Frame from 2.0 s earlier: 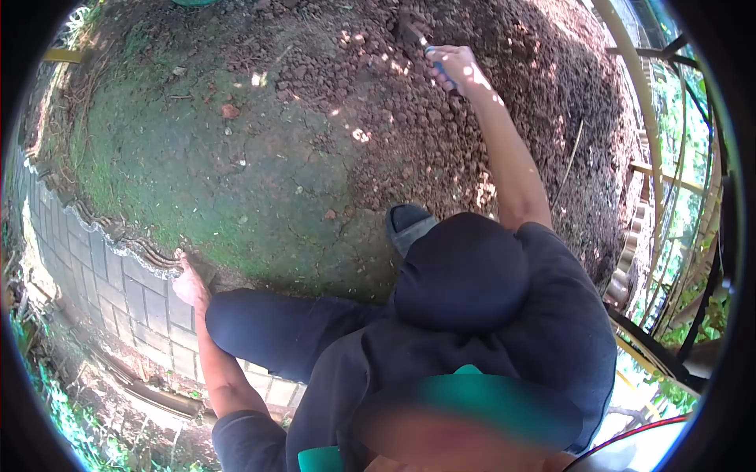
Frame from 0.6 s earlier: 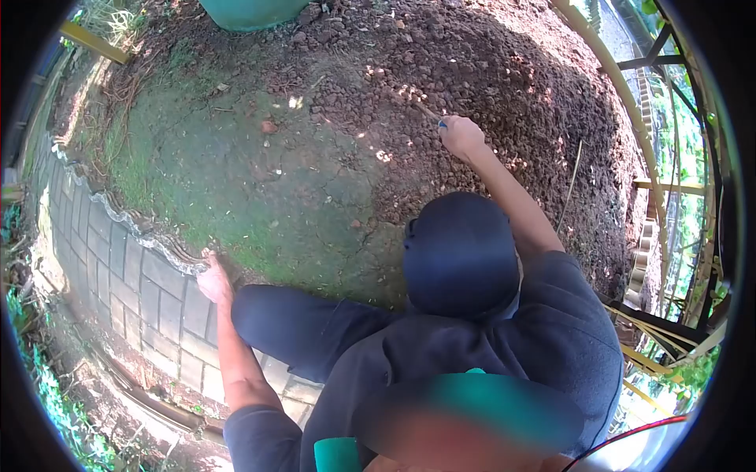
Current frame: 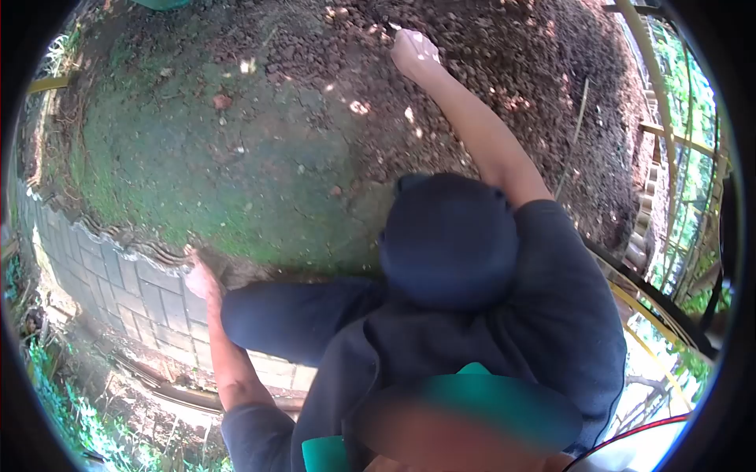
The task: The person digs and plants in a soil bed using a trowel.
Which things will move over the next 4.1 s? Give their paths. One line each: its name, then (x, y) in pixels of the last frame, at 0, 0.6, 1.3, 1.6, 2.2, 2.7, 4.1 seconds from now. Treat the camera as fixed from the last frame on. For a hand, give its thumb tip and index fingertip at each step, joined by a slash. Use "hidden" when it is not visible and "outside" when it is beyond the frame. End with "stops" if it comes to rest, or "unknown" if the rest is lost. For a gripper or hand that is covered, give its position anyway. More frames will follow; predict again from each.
blue-handled garden trowel: (399, 32) (449, 19) (418, 39) (444, 27) (407, 64) (419, 19) (415, 58)
right hand: (400, 44)/(401, 46) (449, 28)/(448, 26) (419, 42)/(420, 40) (441, 38)/(434, 28) (409, 73)/(412, 70) (421, 22)/(425, 29) (415, 74)/(417, 71)

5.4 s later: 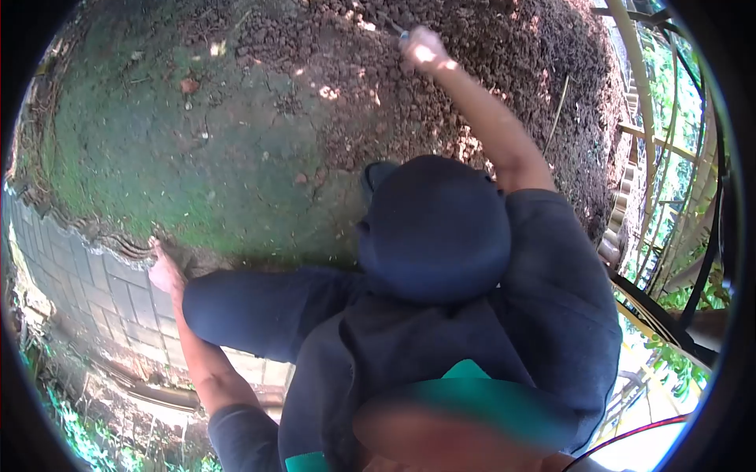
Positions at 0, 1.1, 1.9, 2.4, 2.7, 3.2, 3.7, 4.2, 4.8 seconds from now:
blue-handled garden trowel: (403, 34) (429, 14) (325, 15) (331, 22) stops
right hand: (404, 37)/(408, 41) (433, 23)/(428, 21) (318, 28)/(316, 26) outside outside outside outside outside outside

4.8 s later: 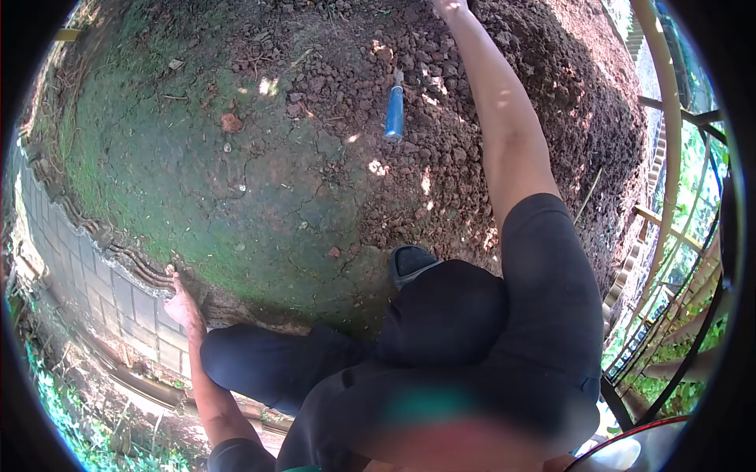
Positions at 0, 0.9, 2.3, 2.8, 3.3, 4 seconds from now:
right hand: outside outside outside (270, 54)/(273, 51) unknown

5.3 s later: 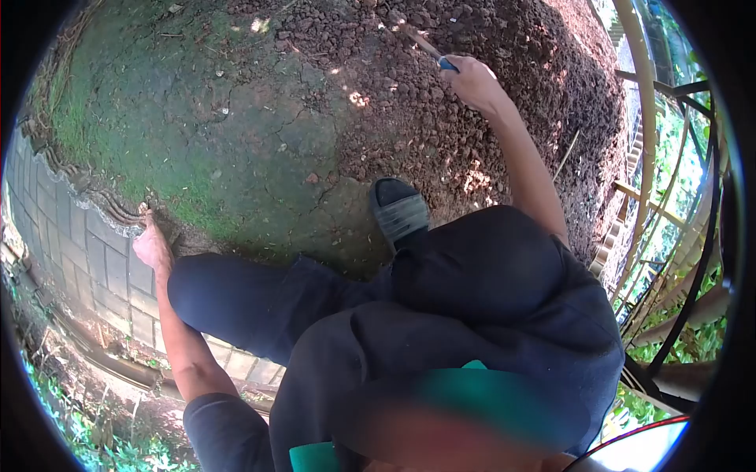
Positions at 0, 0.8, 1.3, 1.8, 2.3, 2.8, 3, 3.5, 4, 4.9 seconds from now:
blue-handled garden trowel: (439, 59) (388, 45) (446, 70) (419, 63) (411, 37) (441, 73) (435, 49) (420, 42) (455, 101) (440, 85)
left hand: (150, 208)/(152, 235) (152, 207)/(153, 231) (185, 184)/(174, 188) (304, 168)/(293, 157) (309, 152)/(299, 142) (312, 154)/(300, 141) (330, 155)/(319, 147) (340, 168)/(327, 156) (392, 176)/(385, 173) (473, 87)/(470, 90)
right hand: (446, 72)/(444, 65) (383, 57)/(390, 61) (444, 75)/(443, 62) (419, 73)/(417, 67) (411, 46)/(410, 34) (442, 78)/(437, 68) (431, 56)/(437, 60) (414, 43)/(416, 35) (456, 106)/(453, 95) (443, 90)/(442, 93)

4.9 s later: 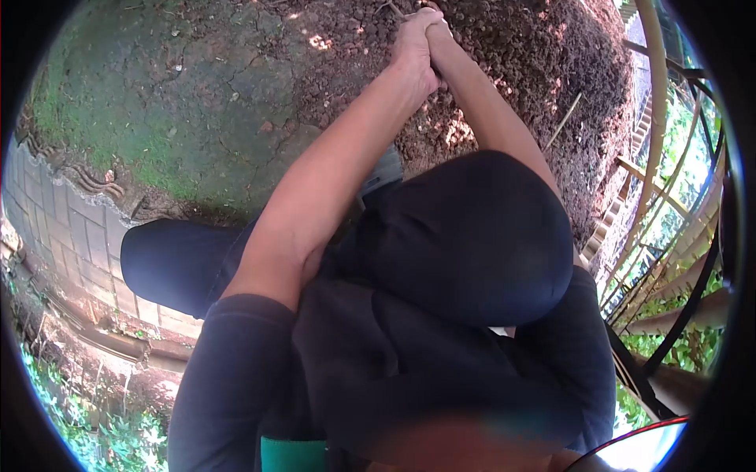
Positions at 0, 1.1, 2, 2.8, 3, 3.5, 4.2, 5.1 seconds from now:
blue-handled garden trowel: (404, 17) (447, 19) (316, 111) (257, 106) (262, 109) (265, 109) (264, 109) (271, 113)
left hand: (439, 14)/(440, 21) (283, 32)/(279, 42) (319, 93)/(332, 106) (265, 106)/(274, 109) (273, 112)/(277, 116) (276, 112)/(282, 115) (276, 111)/(279, 116) (282, 117)/(287, 120)
right hand: (410, 25)/(413, 30) (452, 29)/(451, 18) (343, 87)/(337, 87) outside outside (514, 18)/(511, 16) outside outside

